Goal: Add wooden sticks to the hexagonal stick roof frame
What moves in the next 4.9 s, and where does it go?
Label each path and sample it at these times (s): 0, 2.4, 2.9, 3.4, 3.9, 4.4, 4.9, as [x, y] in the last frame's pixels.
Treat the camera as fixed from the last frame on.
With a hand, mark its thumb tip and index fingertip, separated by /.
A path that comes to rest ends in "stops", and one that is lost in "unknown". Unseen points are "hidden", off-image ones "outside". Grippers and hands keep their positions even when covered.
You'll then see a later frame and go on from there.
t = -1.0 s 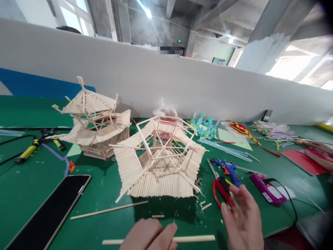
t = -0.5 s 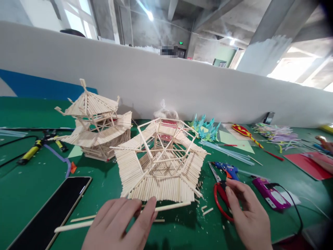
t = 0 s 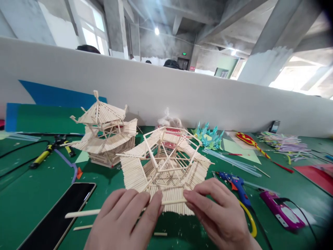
long wooden stick: [134, 207] [184, 173] [183, 168] [183, 167] [182, 168] [182, 167] [181, 165]
left hand: [151, 213]/[160, 197] [150, 185]/[152, 173] [151, 167]/[163, 161] [153, 166]/[163, 166] stops
right hand: [191, 201]/[181, 193] [197, 176]/[188, 174] [197, 173]/[188, 167] [195, 171]/[186, 166] [195, 172]/[186, 167] [194, 170]/[187, 161] [192, 167]/[187, 160]

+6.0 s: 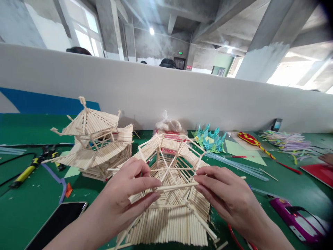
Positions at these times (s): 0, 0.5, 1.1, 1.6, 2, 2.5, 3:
long wooden stick: [185, 185] [185, 185] [184, 186] [184, 185] [183, 185] [185, 186] [211, 245]
right hand: [202, 188]/[195, 183] [201, 187]/[195, 182] [204, 190]/[194, 185] [204, 188]/[193, 185] [203, 188]/[193, 186] [206, 188]/[195, 186] outside/[222, 243]

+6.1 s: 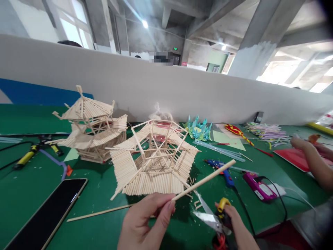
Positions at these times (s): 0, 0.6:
long wooden stick: [180, 195] [191, 200]
scissors with red and yellow handles: [217, 224] [198, 223]
left hand: [173, 208]/[177, 203] [169, 214]/[179, 204]
right hand: [214, 211]/[212, 211] [196, 243]/[197, 202]

